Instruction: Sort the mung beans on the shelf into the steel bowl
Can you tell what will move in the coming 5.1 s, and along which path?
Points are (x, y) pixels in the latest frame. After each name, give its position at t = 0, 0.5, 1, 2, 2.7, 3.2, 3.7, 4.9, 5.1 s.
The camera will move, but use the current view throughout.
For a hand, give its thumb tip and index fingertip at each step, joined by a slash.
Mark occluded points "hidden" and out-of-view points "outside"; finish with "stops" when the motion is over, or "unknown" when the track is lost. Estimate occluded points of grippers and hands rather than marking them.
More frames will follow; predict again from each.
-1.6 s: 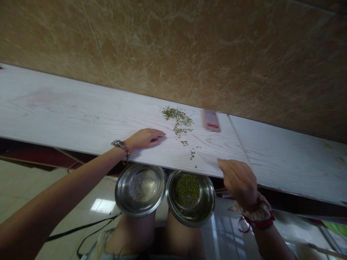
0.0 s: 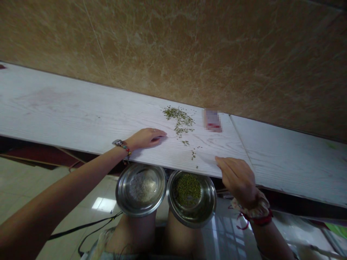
small cluster of mung beans: (194, 155) (194, 155) (194, 155) (194, 155) (194, 155) (194, 155) (194, 155) (191, 162) (191, 162)
left hand: (160, 140)/(165, 137) (159, 140)/(165, 137) (160, 140)/(165, 137) (160, 140)/(165, 137) (159, 140)/(165, 137) (160, 139)/(165, 137) (160, 139)/(165, 137) (162, 148)/(166, 138) (162, 150)/(167, 139)
right hand: (225, 166)/(212, 158) (225, 165)/(214, 156) (230, 171)/(214, 162) (217, 160)/(209, 154) (220, 160)/(210, 155) (220, 158)/(209, 152) (226, 162)/(216, 158) (223, 170)/(211, 161) (219, 168)/(207, 161)

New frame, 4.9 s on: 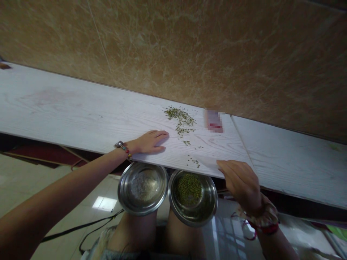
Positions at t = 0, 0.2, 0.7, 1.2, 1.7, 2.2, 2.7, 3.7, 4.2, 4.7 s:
translucent plastic scraper card: (208, 162) (203, 161) (203, 161) (205, 158) (198, 165) (197, 170) (210, 165) (215, 149) (215, 151) (209, 150)
small cluster of mung beans: (194, 162) (194, 162) (194, 162) (193, 163) (195, 164) (196, 166) (198, 168) hidden hidden hidden
left hand: (164, 148)/(168, 139) (164, 150)/(169, 139) (165, 150)/(168, 139) (165, 150)/(168, 139) (165, 150)/(168, 140) (164, 150)/(169, 143) stops
right hand: (225, 171)/(213, 162) (221, 168)/(209, 161) (220, 167)/(210, 161) (220, 163)/(211, 158) (215, 170)/(205, 169) (215, 170)/(205, 171) (227, 172)/(214, 167) (226, 152)/(221, 149) (226, 153)/(221, 150) (219, 152)/(214, 150)

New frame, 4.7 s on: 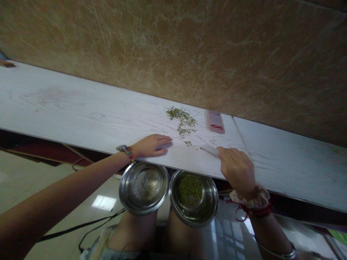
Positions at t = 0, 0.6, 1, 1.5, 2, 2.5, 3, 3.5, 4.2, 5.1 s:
translucent plastic scraper card: (211, 150) (209, 157) (210, 155) (215, 160) (213, 161) (215, 158) (214, 163) (216, 157) (210, 155) (208, 158)
right hand: (221, 153)/(216, 150) (222, 162)/(215, 158) (224, 158)/(214, 153) (231, 163)/(221, 159) (231, 167)/(219, 161) (230, 162)/(220, 157) (232, 170)/(220, 164) (227, 161)/(222, 157) (223, 158)/(216, 155) (223, 161)/(214, 158)

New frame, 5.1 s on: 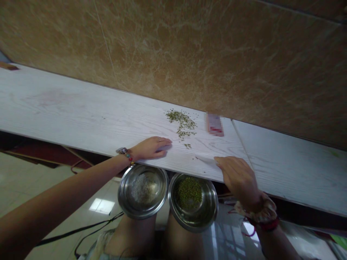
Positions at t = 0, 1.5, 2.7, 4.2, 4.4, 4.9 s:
translucent plastic scraper card: (207, 161) (208, 170) (208, 152) (207, 153) (205, 151) (203, 155)
right hand: (222, 164)/(213, 161) (224, 178)/(214, 174) (220, 153)/(214, 151) (220, 154)/(214, 153) (218, 152)/(212, 151) (219, 157)/(210, 155)

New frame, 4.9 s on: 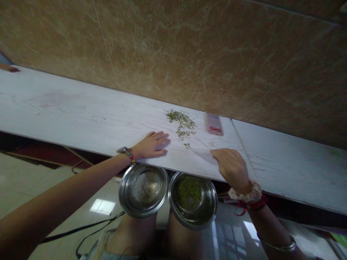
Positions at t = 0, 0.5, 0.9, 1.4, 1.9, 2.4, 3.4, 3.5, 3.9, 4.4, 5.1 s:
translucent plastic scraper card: (203, 154) (201, 154) (200, 155) (198, 154) (199, 157) (209, 157) (207, 161) (204, 161) (200, 161) stops
right hand: (218, 156)/(209, 154) (216, 156)/(206, 155) (215, 157)/(205, 155) (210, 155)/(202, 153) (213, 157)/(204, 156) (222, 159)/(215, 156) (222, 164)/(214, 161) (220, 164)/(209, 161) (218, 166)/(207, 163) (217, 164)/(206, 160) (217, 165)/(204, 161)

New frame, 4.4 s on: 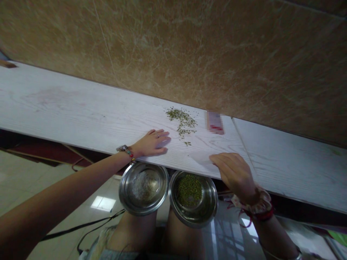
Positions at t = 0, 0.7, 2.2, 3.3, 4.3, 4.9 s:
translucent plastic scraper card: (201, 158) (200, 159) (204, 151) (195, 157) (222, 151) (218, 153)
right hand: (219, 163)/(207, 159) (218, 164)/(205, 159) (216, 152)/(209, 150) (209, 158)/(200, 156) (234, 152)/(229, 149) (225, 155)/(220, 149)

